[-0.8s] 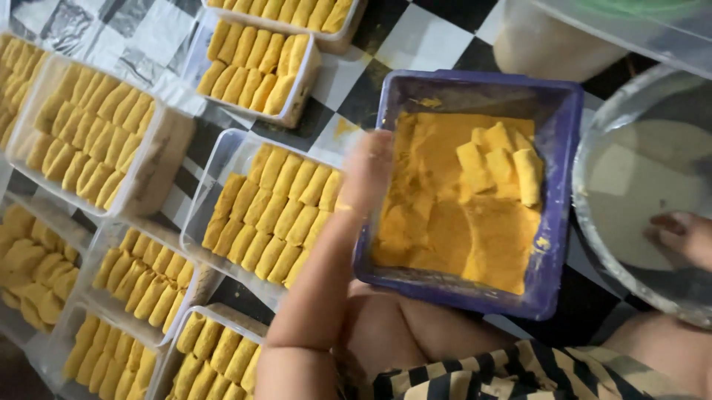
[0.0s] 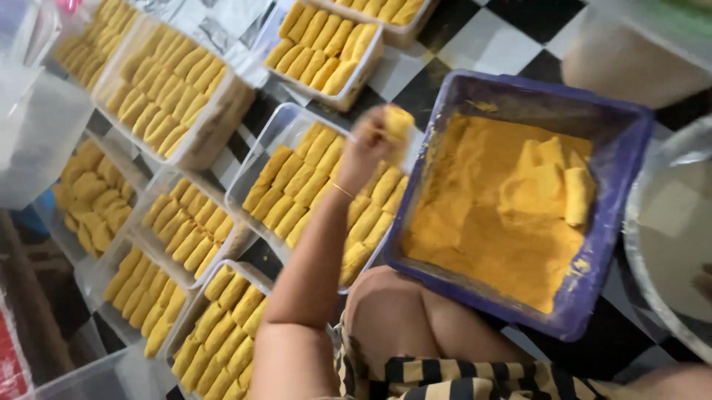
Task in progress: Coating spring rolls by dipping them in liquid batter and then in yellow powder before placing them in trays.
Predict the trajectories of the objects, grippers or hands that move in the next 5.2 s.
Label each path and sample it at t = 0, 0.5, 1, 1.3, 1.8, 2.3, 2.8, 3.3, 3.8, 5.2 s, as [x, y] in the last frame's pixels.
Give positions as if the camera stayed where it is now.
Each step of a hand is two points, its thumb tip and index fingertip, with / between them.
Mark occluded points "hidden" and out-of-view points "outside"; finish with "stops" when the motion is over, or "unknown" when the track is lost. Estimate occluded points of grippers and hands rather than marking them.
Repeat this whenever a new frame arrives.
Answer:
yellow coated spring roll: [397, 122] [302, 126] [301, 137] stops
yellow coated spring roll: hidden hidden hidden hidden [571, 229] [593, 255] [449, 262] [336, 267] [343, 267] [351, 316]
yellow coated spring roll: hidden hidden hidden hidden hidden hidden hidden [461, 237] [461, 237] [457, 209]
yellow coated spring roll: [576, 197] [576, 197] [576, 197] [573, 198] [513, 238] stops
left hand: [396, 143]/[397, 123] [298, 135]/[294, 123] [370, 101]/[375, 84] [594, 156]/[580, 154] [505, 207]/[492, 208] [536, 221]/[514, 201] [482, 222]/[491, 186] [348, 231]/[343, 234] [351, 244]/[339, 254] [447, 215]/[443, 196]

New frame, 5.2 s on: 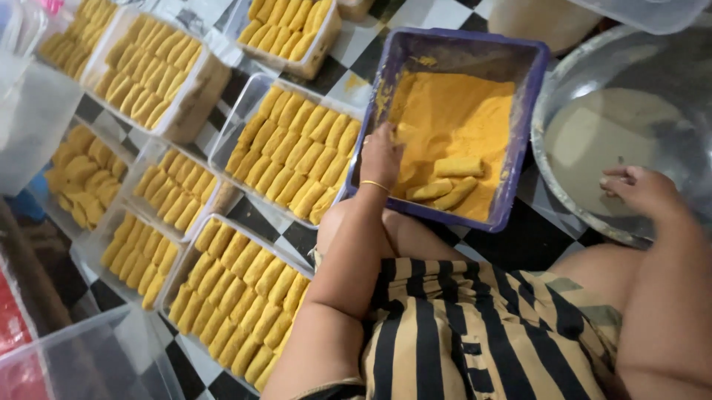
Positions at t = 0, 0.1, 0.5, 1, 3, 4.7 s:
yellow coated spring roll: [402, 133] [368, 128] [293, 186] [284, 184] stops
yellow coated spring roll: [431, 190] [431, 190] [431, 190] [431, 190] [327, 146] hidden
yellow coated spring roll: [458, 168] [458, 168] [458, 168] [458, 168] [458, 168] [287, 179]
left hand: [397, 144]/[392, 129] [373, 139]/[365, 127] [301, 189]/[294, 179] [355, 158]/[355, 156] [334, 146]/[329, 134] [287, 178]/[283, 181]

